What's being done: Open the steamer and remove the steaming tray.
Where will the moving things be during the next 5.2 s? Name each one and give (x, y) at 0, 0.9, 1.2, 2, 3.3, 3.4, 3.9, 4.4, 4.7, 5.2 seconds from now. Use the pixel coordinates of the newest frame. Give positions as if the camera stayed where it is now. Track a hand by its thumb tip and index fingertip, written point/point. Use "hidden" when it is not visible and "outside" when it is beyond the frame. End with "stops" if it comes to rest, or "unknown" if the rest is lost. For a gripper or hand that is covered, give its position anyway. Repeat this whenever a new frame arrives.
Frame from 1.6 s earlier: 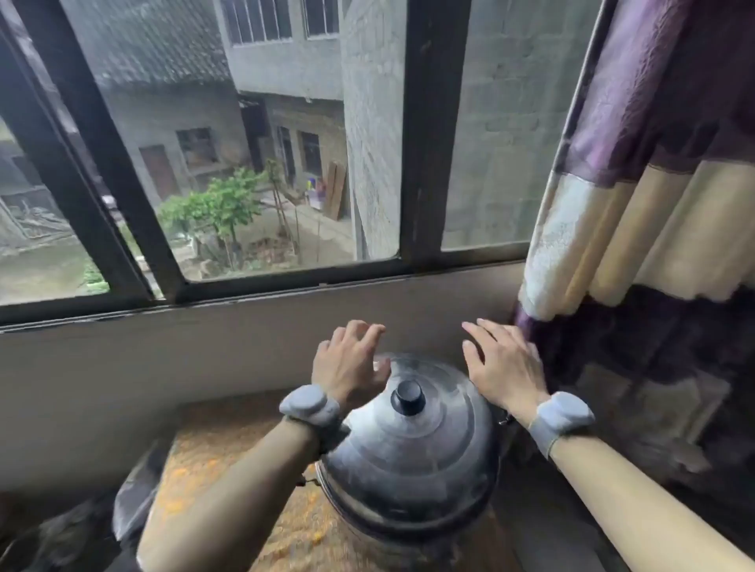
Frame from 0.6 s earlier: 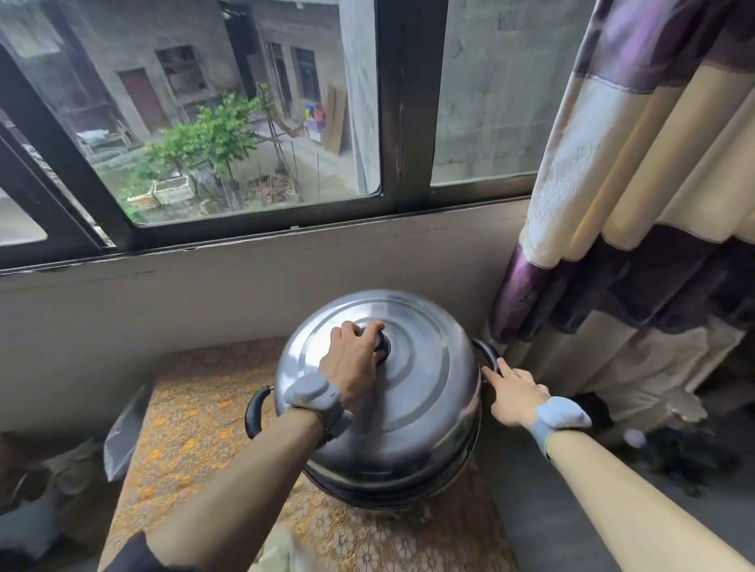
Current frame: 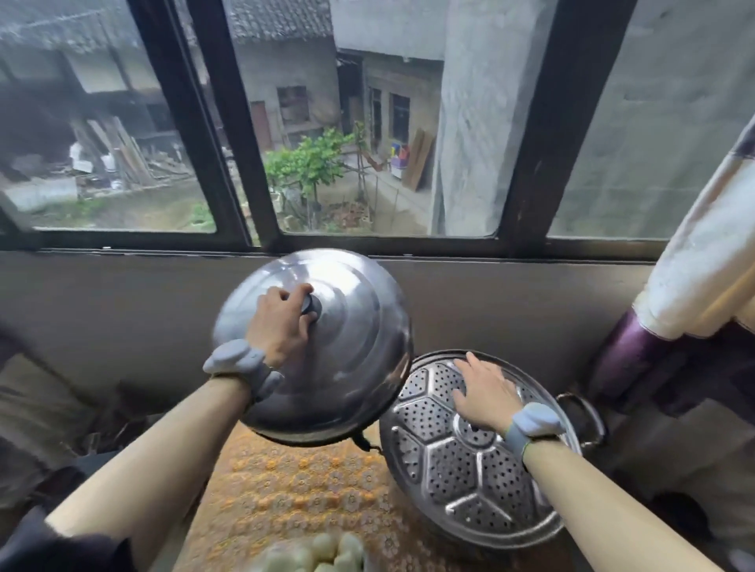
domed steel steamer lid: (314, 342) (274, 410) (282, 402) (286, 408) stops
perforated steel steaming tray: (474, 436) (474, 436) (474, 436) (470, 427) (504, 415) (499, 425) outside outside outside outside
left hand: (311, 315)/(307, 291) (274, 390)/(280, 378) (284, 388)/(289, 375) (337, 381)/(334, 367) (387, 400)/(387, 401) (379, 413)/(383, 401) outside/(324, 541) outside outside outside
right hand: (455, 390)/(454, 361) (363, 419)/(377, 387) (363, 417)/(374, 383) (387, 413)/(397, 399) (470, 400)/(500, 422) (463, 412)/(494, 434) outside outside outside outside

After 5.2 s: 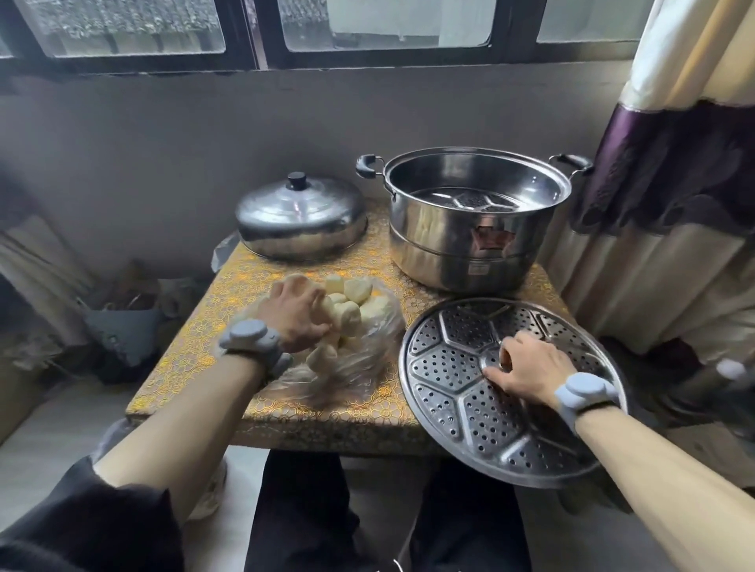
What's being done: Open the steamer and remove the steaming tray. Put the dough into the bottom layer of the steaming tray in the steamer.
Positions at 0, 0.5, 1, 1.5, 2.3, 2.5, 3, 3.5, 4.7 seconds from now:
perforated steel steaming tray: (507, 377) (497, 370) (482, 339) stops
white dough piece: hidden hidden (295, 288) (302, 244) (433, 182) stops
white dough piece: hidden hidden (323, 280) (337, 237) (463, 177) (459, 181) stops
left hand: (329, 326)/(325, 294) (305, 315)/(299, 271) (280, 300)/(306, 267) (308, 249)/(306, 230) (438, 182)/(425, 180) (444, 187)/(431, 188) (434, 186)/(428, 180) (440, 194)/(430, 174) (291, 302)/(283, 294)
right hand: (483, 367)/(507, 367) (448, 340)/(459, 331) (302, 320)/(316, 292) (327, 243)/(334, 221) (459, 175)/(468, 173) (451, 178)/(459, 174) (455, 188)/(463, 178) (460, 188)/(473, 176) (305, 297)/(315, 284)

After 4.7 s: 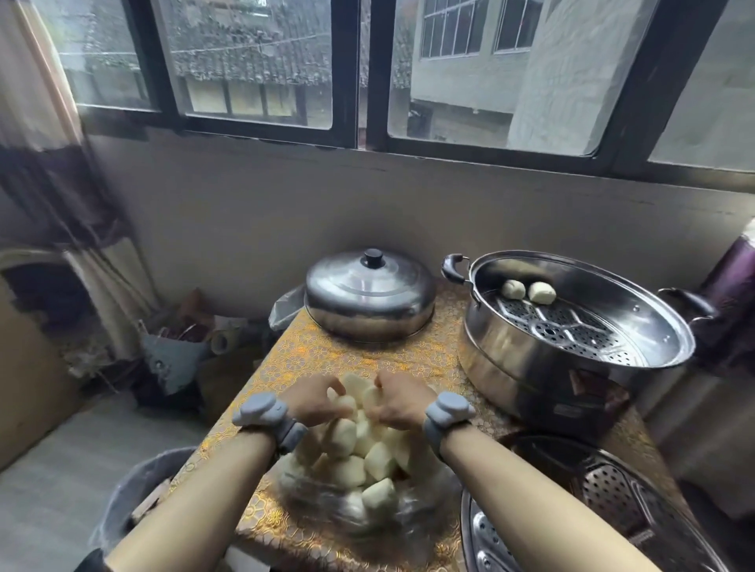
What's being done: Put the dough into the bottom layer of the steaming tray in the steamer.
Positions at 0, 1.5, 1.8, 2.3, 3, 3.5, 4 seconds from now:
white dough piece: (343, 405) (518, 289) (511, 296) (504, 300) (496, 295) stops
white dough piece: (372, 399) (594, 298) (579, 303) stops
left hand: (353, 411)/(344, 394) (523, 285)/(511, 280) (512, 294)/(502, 295) (506, 294)/(495, 294) (510, 284)/(508, 276) (355, 370)/(356, 352) (335, 398)/(328, 386)
right hand: (370, 408)/(381, 390) (584, 299)/(594, 289) (576, 304)/(585, 299) (562, 309)/(578, 302) (553, 280)/(563, 272) (390, 355)/(390, 334) (350, 406)/(344, 370)

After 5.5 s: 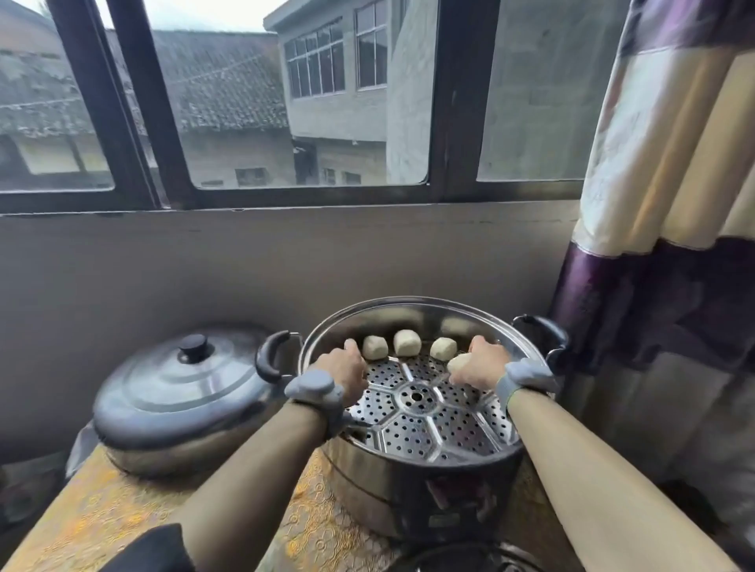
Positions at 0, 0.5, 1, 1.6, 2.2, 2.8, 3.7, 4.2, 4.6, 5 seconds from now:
white dough piece: (361, 370) hidden hidden hidden hidden (326, 402) stops
white dough piece: hidden hidden hidden hidden hidden outside (149, 466) (382, 382) hidden hidden
white dough piece: hidden hidden hidden hidden hidden outside (237, 485) (490, 383) (479, 389) (475, 390)
left hand: (365, 375)/(352, 362) (354, 404)/(350, 404) (351, 396)/(356, 379) (350, 404)/(355, 383) (229, 404)/(245, 394) outside (176, 506)/(179, 456) (385, 401)/(380, 377) (371, 425)/(355, 428) unknown
right hand: (450, 375)/(473, 353) (462, 366)/(476, 357) (458, 375)/(472, 356) (452, 379)/(473, 353) (312, 399)/(322, 363) outside (269, 483)/(269, 425) (480, 379)/(493, 366) (475, 400)/(486, 392) (468, 391)/(486, 382)

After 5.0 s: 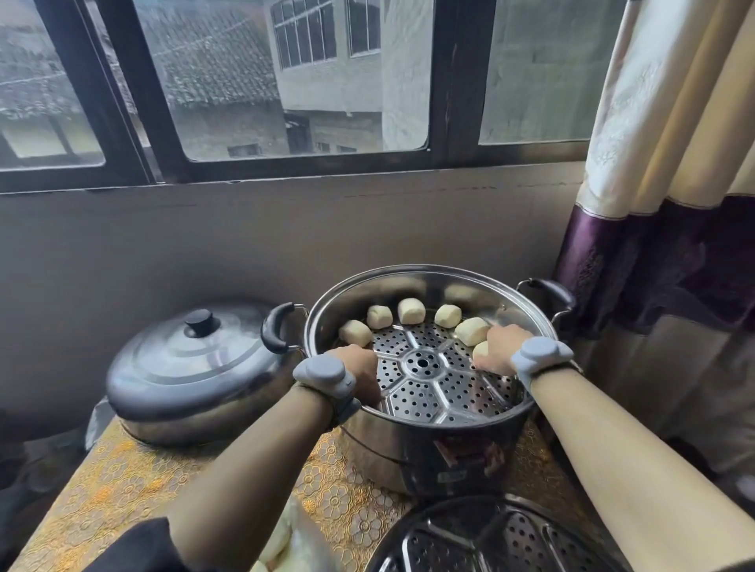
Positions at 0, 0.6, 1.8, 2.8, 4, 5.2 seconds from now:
white dough piece: hidden hidden outside (265, 374) hidden hidden
white dough piece: hidden hidden outside (385, 340) (488, 383) (494, 386)
right hand: (474, 355)/(491, 346) (479, 360)/(491, 341) outside (370, 355)/(376, 336) (497, 394)/(494, 385) outside/(189, 535)

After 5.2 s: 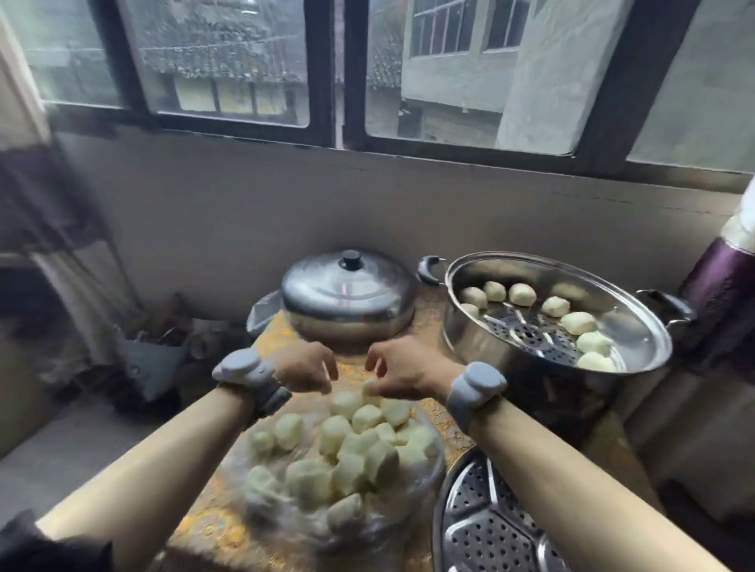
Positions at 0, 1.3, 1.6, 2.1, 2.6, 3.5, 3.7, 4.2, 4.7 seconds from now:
white dough piece: hidden (451, 299) (552, 307) (551, 364) (553, 361) (549, 358) (548, 357) hidden hidden
white dough piece: hidden (548, 300) (604, 332) (587, 369) (585, 368) (581, 365) (581, 365) hidden hidden
white dough piece: hidden hidden hidden hidden hidden hidden hidden (312, 479) (333, 401)
white dough piece: hidden hidden hidden hidden hidden hidden hidden (345, 474) (386, 382)
left hand: (329, 390)/(337, 379) (445, 331)/(451, 290) (558, 333)/(538, 312) (544, 358)/(536, 355) (541, 366)/(538, 365) (436, 314)/(435, 293) (352, 376)/(353, 365) (316, 498)/(324, 457) (334, 429)/(333, 391)
right hand: (367, 390)/(370, 376) (539, 311)/(525, 282) (596, 337)/(586, 322) (590, 365)/(573, 358) (591, 367)/(567, 366) (517, 302)/(507, 298) (412, 348)/(405, 345) (368, 482)/(333, 461) (384, 403)/(389, 373)

